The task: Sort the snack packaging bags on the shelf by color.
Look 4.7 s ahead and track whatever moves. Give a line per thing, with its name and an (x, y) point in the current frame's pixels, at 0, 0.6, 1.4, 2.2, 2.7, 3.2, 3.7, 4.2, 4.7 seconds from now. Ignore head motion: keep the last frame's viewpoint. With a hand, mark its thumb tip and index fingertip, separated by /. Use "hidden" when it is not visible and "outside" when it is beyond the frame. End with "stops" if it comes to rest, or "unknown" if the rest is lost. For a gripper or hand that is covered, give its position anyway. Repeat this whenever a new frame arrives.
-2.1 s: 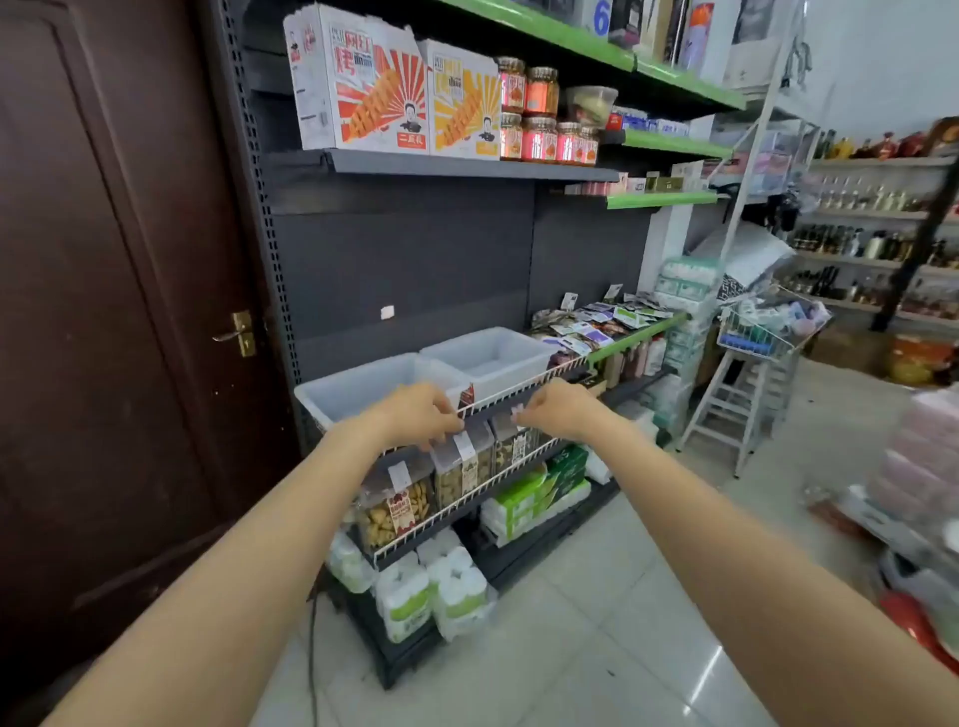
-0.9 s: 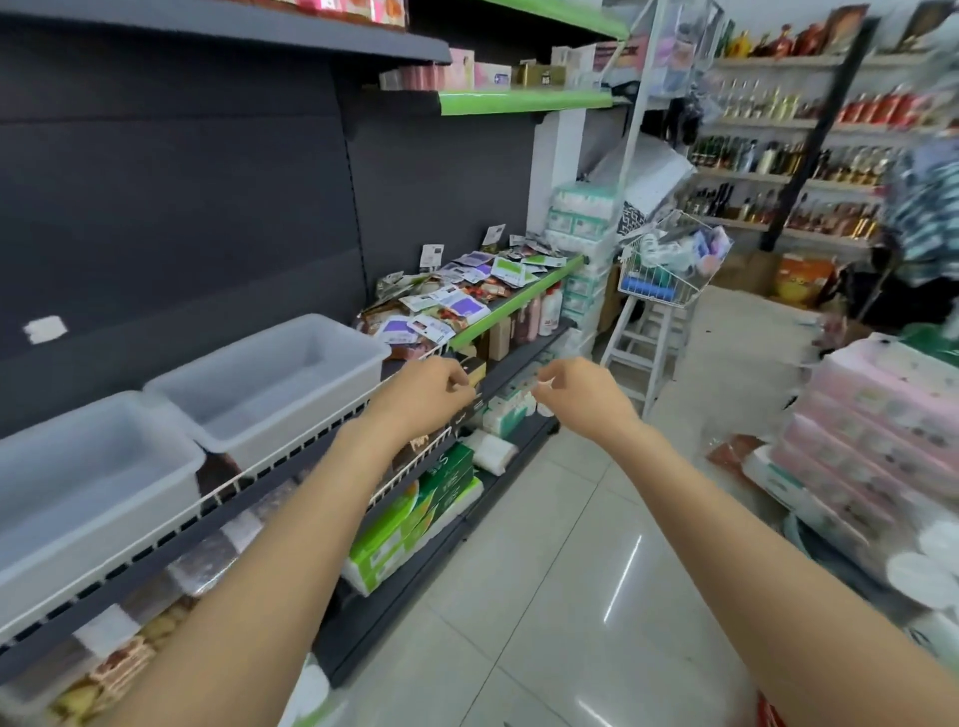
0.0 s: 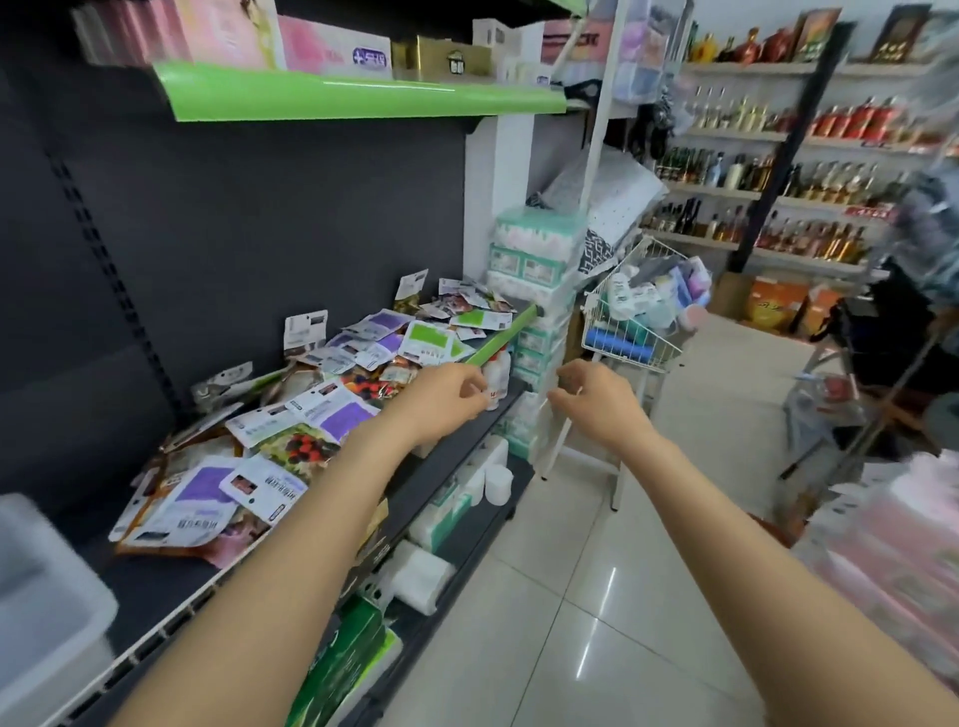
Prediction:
white berry gummy bag with purple label: hidden hidden (505, 269) (495, 293) (476, 271) (464, 269) (480, 259) (486, 301) (492, 305)
white plum bag with yellow label: hidden hidden (495, 250) (476, 277) (471, 264) (480, 258) (487, 262) (491, 278) (500, 290)
left hand: (487, 391)/(489, 383) (541, 280)/(538, 280) (488, 255)/(486, 258) (478, 288)/(470, 291) (457, 273)/(459, 269) (445, 263)/(441, 263) (464, 251)/(461, 246) (468, 301)/(444, 290) (446, 283)/(442, 283)
right hand: (549, 386)/(556, 367) (580, 282)/(580, 277) (510, 243)/(505, 244) (482, 282)/(469, 269) (482, 258)/(474, 262) (480, 245)/(471, 239) (476, 241)/(466, 240) (484, 295)/(467, 287) (466, 287)/(456, 275)

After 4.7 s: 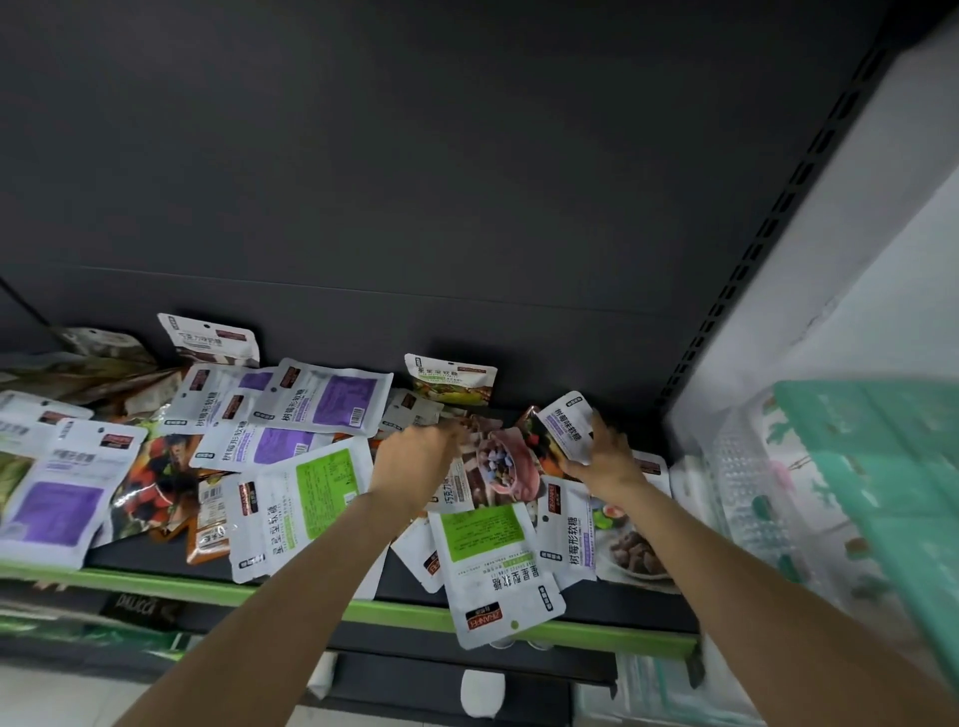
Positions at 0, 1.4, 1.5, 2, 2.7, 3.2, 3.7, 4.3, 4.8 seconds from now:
white gummy bag with green label: (451, 381) (451, 381) (451, 381) (451, 381) (451, 381) (478, 397) (550, 472) (561, 456) (561, 456)
white bag with pink candy picture: (494, 469) (597, 478) (601, 477) (613, 476) (601, 477) stops
second white bag with pink candy picture: (412, 412) (412, 412) (412, 412) (412, 412) (412, 412) (412, 412) (425, 416) (522, 460) (570, 463)
orange-edged bag of colorful candy: hidden (523, 433) (525, 433) (545, 434) (313, 418) (295, 423) stops
left hand: (456, 433)/(467, 424) (520, 455)/(515, 420) (522, 454)/(511, 407) (520, 422)/(516, 418) (293, 422)/(240, 380) (375, 439)/(396, 404) (408, 385)/(409, 382) (528, 531)/(553, 515) (456, 541)/(463, 476)
right hand: (558, 460)/(592, 415) (602, 522)/(590, 441) (608, 523)/(572, 446) (580, 500)/(584, 456) (448, 428)/(487, 350) (522, 415)/(518, 405) (601, 529)/(570, 493) (584, 464)/(584, 433) (564, 513)/(579, 469)

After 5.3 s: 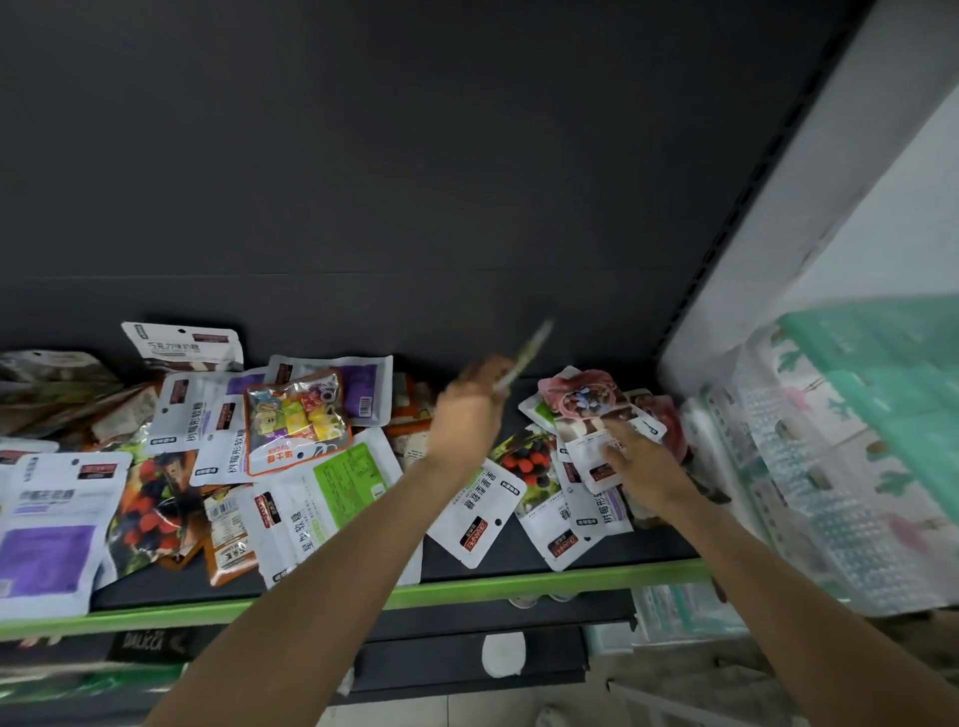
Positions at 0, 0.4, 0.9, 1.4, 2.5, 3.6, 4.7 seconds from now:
white gummy bag with green label: (524, 357) (553, 418) (582, 410) stops
second white bag with pink candy picture: (596, 420) (646, 424) (646, 424) (646, 424) (646, 424) (646, 424) hidden
orange-edged bag of colorful candy: (297, 423) (297, 423) (265, 431) (266, 438) (254, 402) (197, 409) (145, 411)
white gummy bag with green label: (322, 501) (322, 501) (317, 548) (299, 558) (256, 553) stops
orange-edged bag of brown candy: (430, 446) (430, 446) (430, 446) (416, 450) (319, 430) (285, 415) hidden
orange-edged bag of mixed candy: hidden hidden (415, 396) (415, 396) hidden (390, 405) (382, 382)
left hand: (496, 387)/(507, 364) (490, 473)/(498, 421) (405, 469)/(393, 407) (394, 473)/(390, 408) (314, 452)/(311, 409) (301, 464)/(258, 393) (275, 449)/(270, 398)
right hand: (602, 439)/(603, 417) (537, 471)/(533, 416) (523, 448)/(551, 414) (433, 413)/(471, 406) (401, 456)/(405, 405) (418, 410)/(421, 405) (398, 372)/(399, 370)

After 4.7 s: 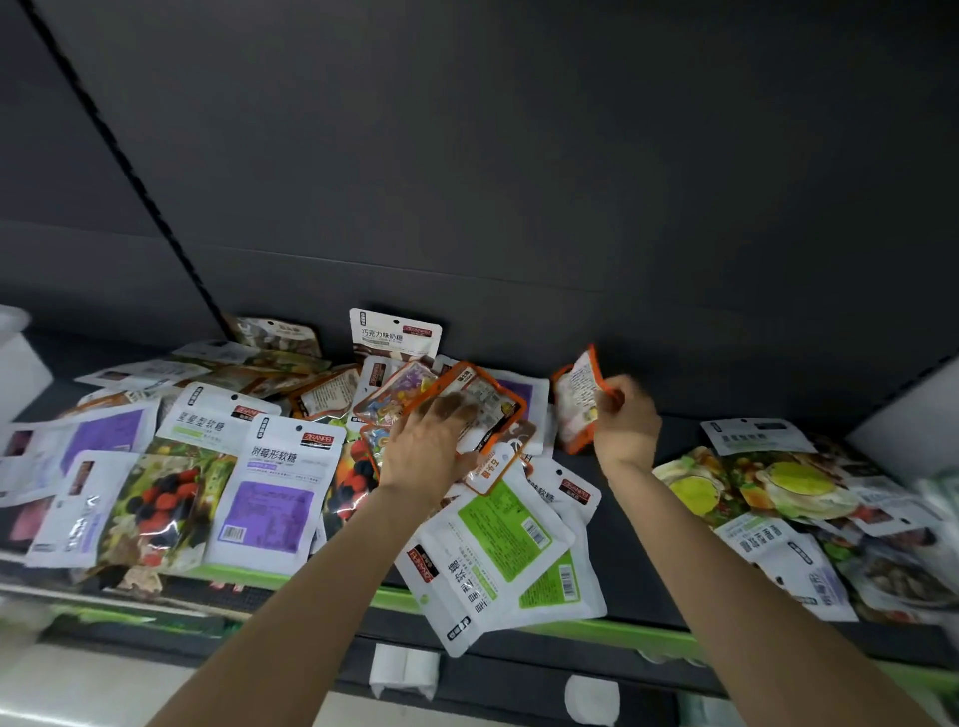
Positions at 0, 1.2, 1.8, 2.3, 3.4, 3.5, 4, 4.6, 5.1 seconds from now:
white gummy bag with green label: (484, 555) (484, 555) (484, 555) (540, 547) (727, 481) stops
white gummy bag with green label: (554, 582) (554, 582) (615, 488) (681, 452) (681, 452) hidden hidden hidden hidden
white berry gummy bag with purple label: hidden (636, 479) (664, 482) (664, 482) (664, 482) (664, 482) hidden hidden hidden
white gummy bag with purple label: (517, 400) hidden hidden hidden (549, 410) (609, 430) (684, 429) stops
white gummy bag with purple label: hidden hidden hidden hidden hidden hidden (542, 432) (577, 437) (622, 434)
orange-edged bag of mixed candy: (578, 399) (499, 400) (499, 400) (499, 400) (423, 386) (422, 384) (393, 389) stops
left hand: (480, 449)/(477, 397) (514, 480)/(482, 395) (514, 482)/(478, 405) (514, 470)/(480, 404) (452, 464)/(404, 393) (467, 457)/(409, 377) (478, 443)/(460, 389) (484, 460)/(458, 396) (490, 458)/(462, 395)
right hand: (606, 393)/(602, 391) (671, 460)/(689, 428) (676, 457)/(684, 460) (579, 486)/(593, 490) (608, 431)/(609, 422) (665, 451)/(679, 420) (596, 447)/(611, 436) (642, 439)/(641, 429) (521, 438)/(525, 400)

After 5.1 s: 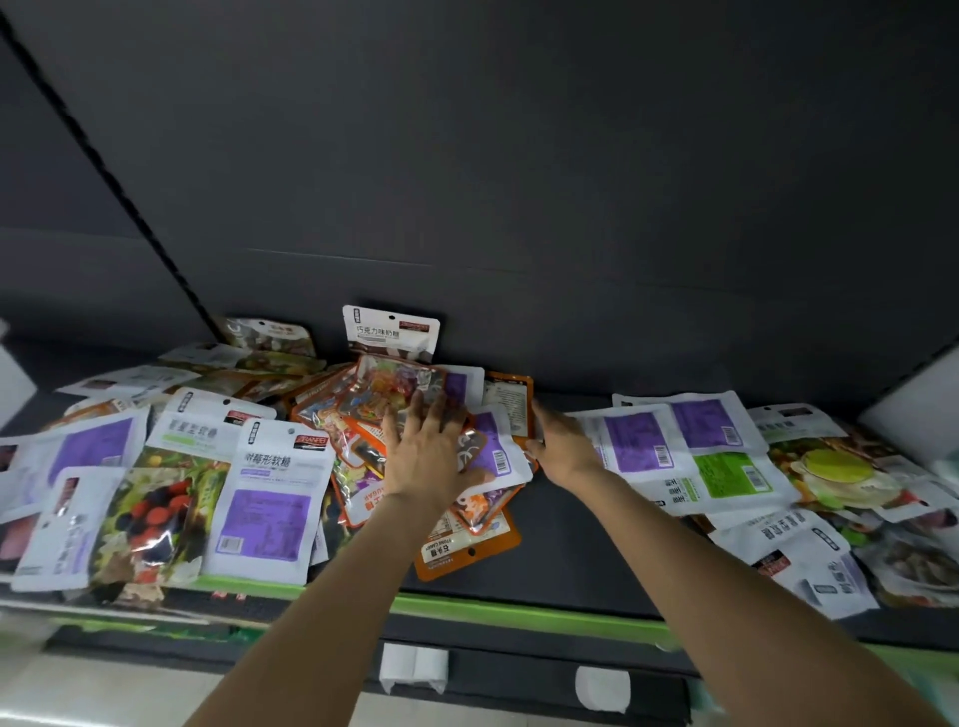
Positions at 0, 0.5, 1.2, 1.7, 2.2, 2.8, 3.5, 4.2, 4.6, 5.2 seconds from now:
white gummy bag with purple label: (489, 450) (489, 450) (489, 450) (489, 450) (489, 450) (472, 448) (604, 443) (574, 473) (603, 472) (652, 459)
white gummy bag with purple label: (457, 385) (457, 385) (457, 385) (457, 385) (457, 385) (457, 385) (460, 393) (569, 414) (618, 418) (612, 413)
white chocolate candy bag with brown label: hidden (556, 467) (660, 494) (683, 495) stops
orange snack bag with white back label: (509, 405) (537, 402) (545, 422) (550, 417) (414, 425) (390, 392) (440, 401) stops
orange-edged bag of colorful gummies: hidden hidden hidden hidden hidden (484, 501) (484, 501) (484, 501) (543, 496) (395, 399)
left hand: (492, 463)/(461, 398) (486, 465)/(455, 400) (488, 466)/(456, 405) (474, 474)/(457, 413) (368, 387)/(351, 344) (439, 453)/(407, 384) (440, 454)/(410, 397) (501, 466)/(494, 427) (510, 465)/(503, 458) (381, 434)/(412, 383)
right hand: (523, 440)/(525, 401) (585, 422)/(586, 417) (718, 451)/(712, 426) (570, 445)/(557, 394) (455, 413)/(445, 400) (484, 436)/(496, 391) (456, 418)/(470, 406) (559, 463)/(552, 427) (603, 467)/(601, 426) (439, 453)/(436, 425)

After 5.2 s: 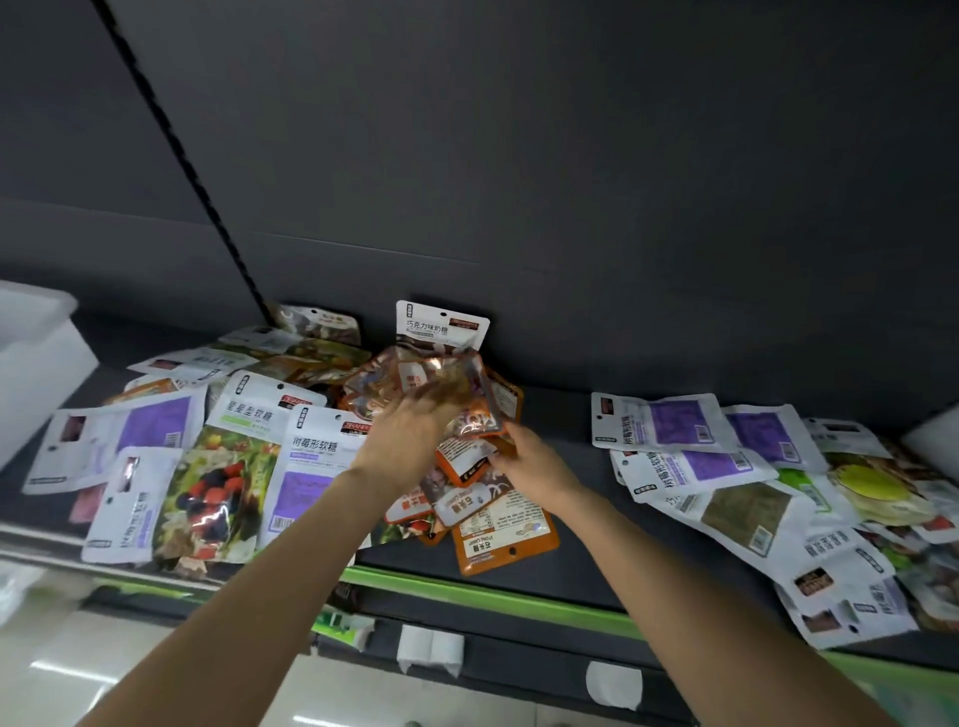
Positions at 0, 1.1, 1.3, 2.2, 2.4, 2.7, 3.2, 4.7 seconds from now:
white chocolate candy bag with brown label: (442, 328) (442, 328) (428, 341) (597, 425) (605, 423) stops
orange snack bag with white back label: (502, 397) (502, 397) (502, 397) (502, 397) (502, 397) (502, 397) (477, 389) (484, 394)
orange-edged bag of colorful gummies: (447, 393) (439, 391) (438, 387) (438, 387) (438, 387) (438, 387) (413, 386) (454, 429)
left hand: (431, 425)/(463, 378) (460, 466)/(457, 392) (456, 460)/(454, 387) (473, 451)/(447, 374) (472, 449)/(447, 371) (473, 455)/(452, 379) (422, 440)/(419, 390) (420, 457)/(424, 404)
right hand: (485, 448)/(482, 420) (475, 365)/(493, 310) (463, 340)/(465, 342) (665, 438)/(647, 414) (650, 438)/(648, 432) (587, 453)/(606, 461) (480, 416)/(520, 382) (451, 489)/(478, 395)

